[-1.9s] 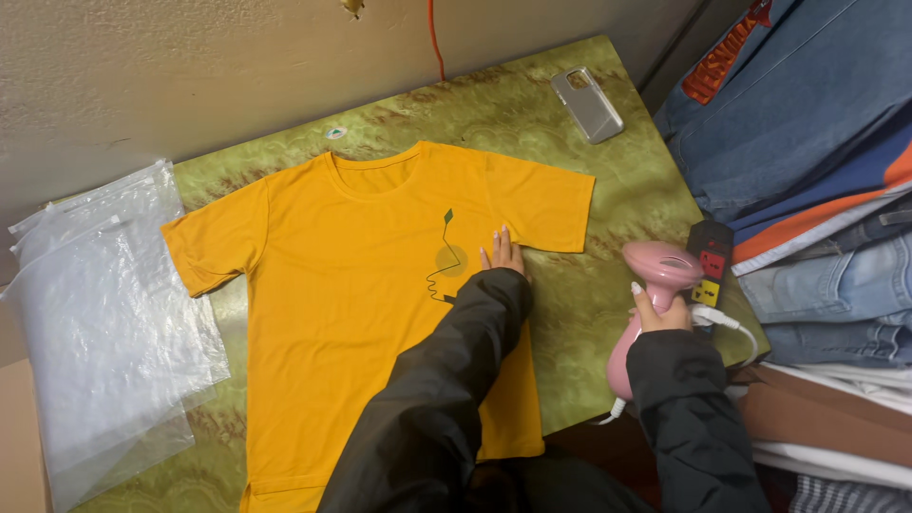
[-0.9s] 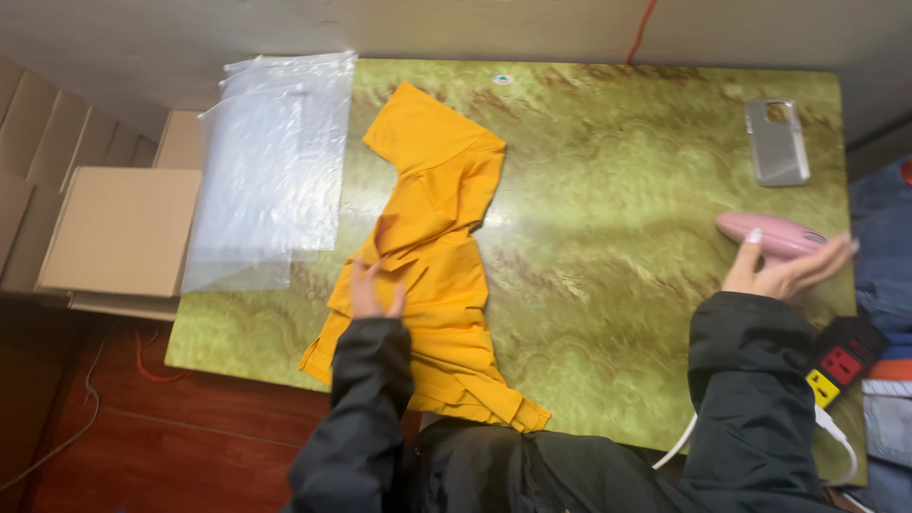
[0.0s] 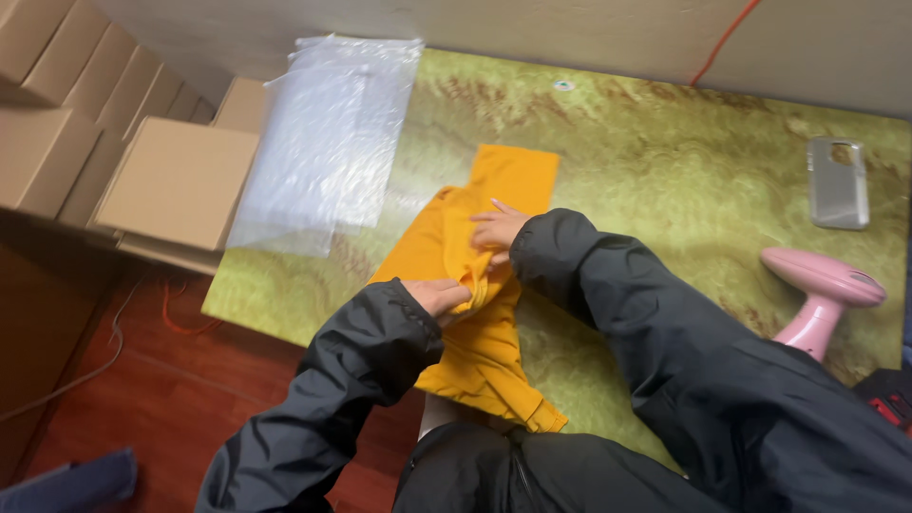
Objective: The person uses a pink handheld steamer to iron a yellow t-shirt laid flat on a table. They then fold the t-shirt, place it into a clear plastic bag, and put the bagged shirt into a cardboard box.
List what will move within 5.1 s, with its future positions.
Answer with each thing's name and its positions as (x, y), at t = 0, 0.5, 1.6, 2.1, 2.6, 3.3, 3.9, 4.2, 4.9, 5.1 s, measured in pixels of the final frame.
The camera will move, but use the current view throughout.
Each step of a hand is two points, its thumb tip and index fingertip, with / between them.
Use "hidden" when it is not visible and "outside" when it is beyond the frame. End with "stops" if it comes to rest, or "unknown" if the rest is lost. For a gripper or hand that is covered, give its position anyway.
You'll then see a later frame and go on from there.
yellow t-shirt: (470, 292) (446, 315) (358, 430) outside outside (404, 384) (501, 302) (493, 178) (468, 187) (509, 217)
left hand: (465, 317)/(458, 309) (329, 357)/(317, 343) (69, 409)/(84, 405) (97, 512)/(125, 475) (107, 466)/(138, 431) (175, 265)/(203, 246) (328, 244)/(347, 246) (347, 247)/(357, 255) (395, 141)/(376, 110) (343, 132)/(299, 121)
right hand: (474, 275)/(465, 255) (543, 251)/(541, 236) outside outside outside outside outside outside (517, 156)/(561, 116) (573, 244)/(627, 231)

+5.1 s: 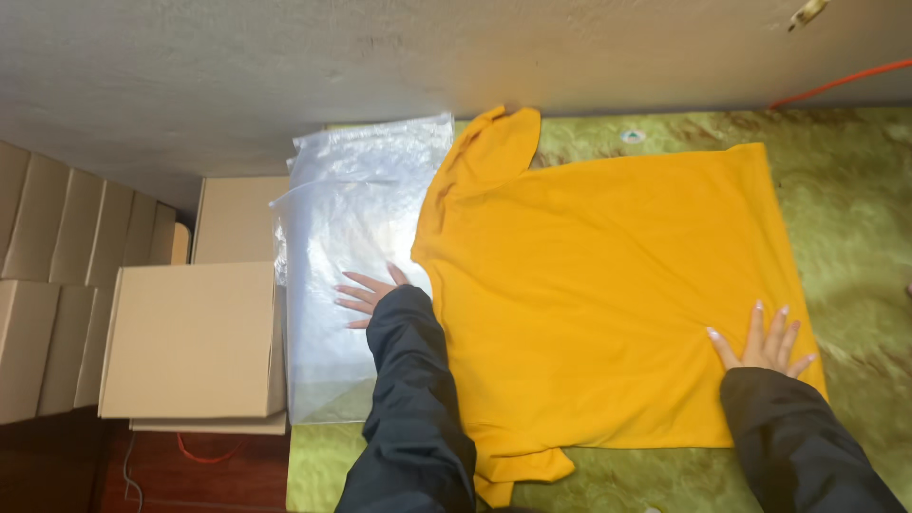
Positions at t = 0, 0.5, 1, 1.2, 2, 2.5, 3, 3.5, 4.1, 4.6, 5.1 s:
yellow t-shirt: (606, 299) (655, 332) (655, 332) (660, 315) (665, 362) (660, 348) (657, 325) (651, 319) (650, 322) (667, 289) (671, 293)
clear plastic zip bag: (349, 292) (370, 270) (371, 256) stops
left hand: (389, 250)/(336, 255) (460, 242)/(419, 231) (545, 178)/(525, 150) (534, 158)/(524, 152) (527, 335)/(513, 324) (511, 205)/(493, 208) (508, 390)/(483, 385) (526, 459)/(528, 448) (511, 325)/(512, 320) (496, 241)/(503, 243) (479, 331)/(468, 326)
right hand: (706, 327)/(758, 297) (771, 381)/(839, 362) (798, 227)/(800, 185) (788, 206)/(793, 164) (844, 324)/(848, 309) (852, 256)/(847, 264) (838, 403)/(891, 413) (811, 418)/(851, 430) (868, 404)/(879, 412) (895, 330)/(871, 334) (834, 370)/(871, 326)

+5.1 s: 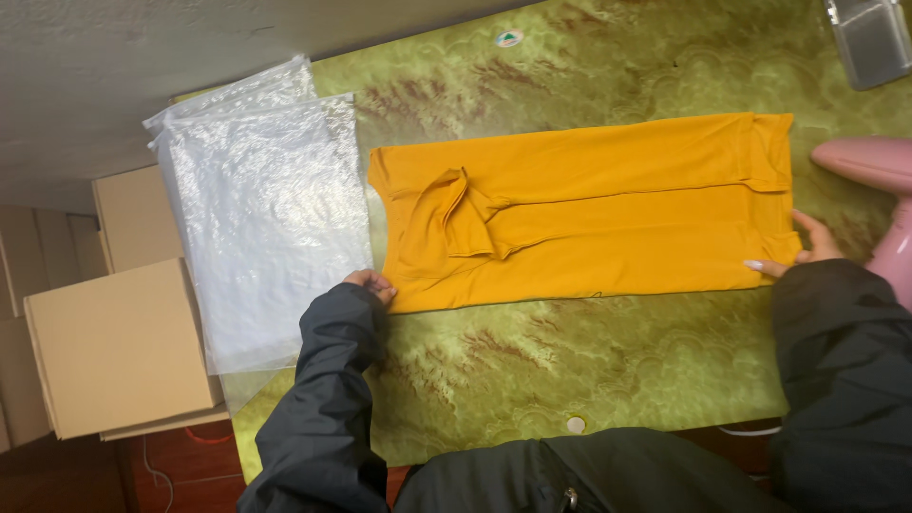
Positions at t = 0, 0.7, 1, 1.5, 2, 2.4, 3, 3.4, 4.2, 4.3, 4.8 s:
yellow t-shirt: (584, 214) (585, 221) (597, 226) (606, 207) (585, 223) (586, 215) (501, 231) (488, 242) (356, 305) (346, 307) (330, 301)
left hand: (399, 293)/(388, 289) (405, 294)/(392, 290) (424, 248)/(393, 213) (468, 188)/(442, 155) (754, 305)/(763, 272) (760, 262)/(759, 252) (545, 303)/(510, 278) (635, 290)/(605, 267) (392, 274)/(362, 268) (401, 283)/(372, 277) (395, 257)/(389, 251)
right hand: (749, 262)/(788, 209) (750, 275)/(780, 217) (743, 268)/(790, 217) (747, 251)/(796, 205) (736, 144)/(783, 106) (735, 120)/(746, 93) (528, 133)/(523, 112) (602, 159)/(609, 135) (390, 189)/(388, 133) (390, 189)/(401, 131) (556, 133)/(523, 119)

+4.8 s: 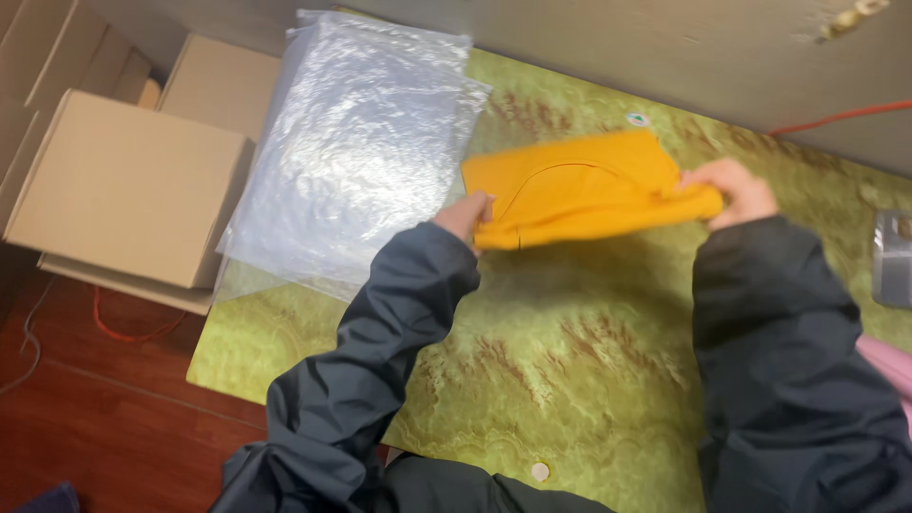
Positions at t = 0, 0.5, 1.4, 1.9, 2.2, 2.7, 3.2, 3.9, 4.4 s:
yellow t-shirt: (584, 192) (587, 279) (509, 311) stops
clear plastic zip bag: (356, 178) (358, 169) (357, 282) (462, 317) (514, 353) (514, 340) (458, 207) outside (299, 230)
clear plastic zip bag: hidden hidden (325, 184) (342, 181) (331, 198) (312, 185) (106, 217) stops
left hand: (480, 232)/(479, 224) (414, 297)/(393, 244) (340, 380)/(371, 349) (368, 262)/(369, 214) (369, 283)/(393, 244) (297, 189)/(251, 149) (423, 138)/(439, 159) outside (422, 290)/(426, 246)
right hand: (678, 201)/(661, 175) (528, 300)/(555, 253) (499, 246)/(499, 233) (593, 344)/(599, 323) (617, 383)/(641, 375) (653, 316)/(658, 314) (364, 256)/(367, 240) (12, 48)/outside (412, 270)/(421, 259)

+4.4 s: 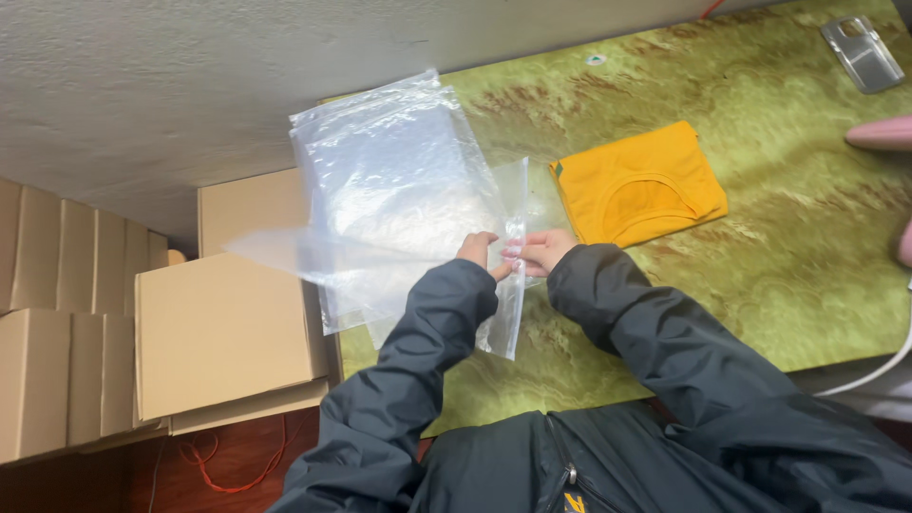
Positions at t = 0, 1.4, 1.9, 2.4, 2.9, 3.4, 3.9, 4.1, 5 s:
yellow t-shirt: (638, 185) (638, 185) (638, 185) (638, 185) (638, 185) (638, 185) (638, 185) (638, 185) (661, 173)
clear plastic zip bag: (399, 264) (461, 318) (467, 314) (466, 312) (452, 303) (463, 301) (440, 280) (445, 293) (450, 296)
left hand: (520, 259)/(502, 225) (496, 222)/(497, 213) (497, 219)/(493, 220) (505, 215)/(489, 214) (395, 192)/(393, 203) (379, 175)/(379, 190) (464, 230)/(412, 218) (466, 263)/(454, 253) (524, 265)/(506, 242)
right hand: (506, 245)/(505, 237) (508, 328)/(504, 320) (500, 224)/(502, 218) (501, 263)/(502, 263) (560, 323)/(566, 338) (585, 355)/(585, 336) (503, 292)/(506, 278) (513, 284)/(518, 275) (655, 157)/(625, 208)

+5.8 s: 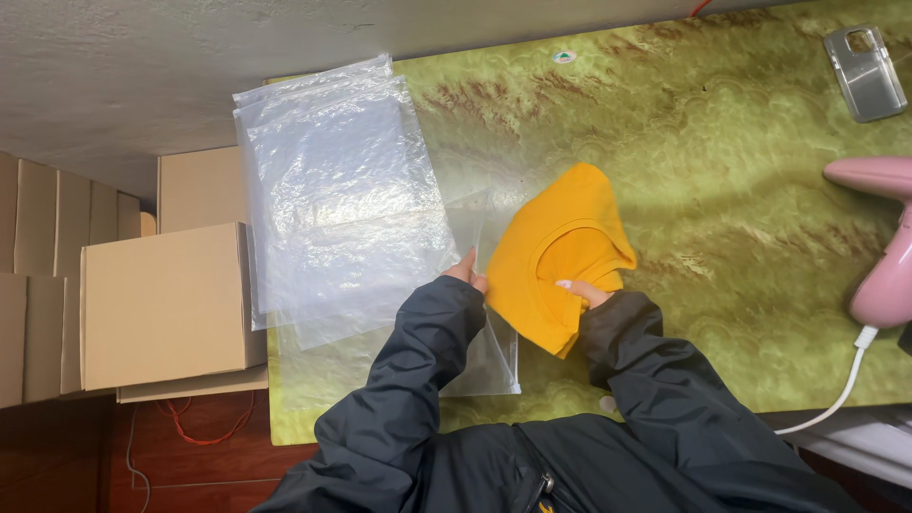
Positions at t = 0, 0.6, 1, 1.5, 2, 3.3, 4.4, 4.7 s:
yellow t-shirt: (559, 256) (540, 311) (536, 298) (537, 299) (538, 292) (514, 252) (462, 271) (474, 367)
clear plastic zip bag: (396, 306) (407, 326) (402, 321) (405, 319) (448, 318) (422, 253) (440, 268) (462, 343)
left hand: (487, 277)/(476, 249) (507, 274)/(471, 227) (504, 236)/(474, 196) (513, 227)/(495, 190) (504, 204)/(501, 201) (522, 293)/(504, 281) (551, 320)/(521, 293) (489, 228)/(470, 189)
right hand: (546, 292)/(559, 293) (549, 348)/(582, 334) (540, 291)/(565, 280) (538, 290)/(555, 269) (552, 252)/(554, 240) (525, 251)/(538, 246) (474, 294)/(487, 288) (471, 371)/(467, 351)

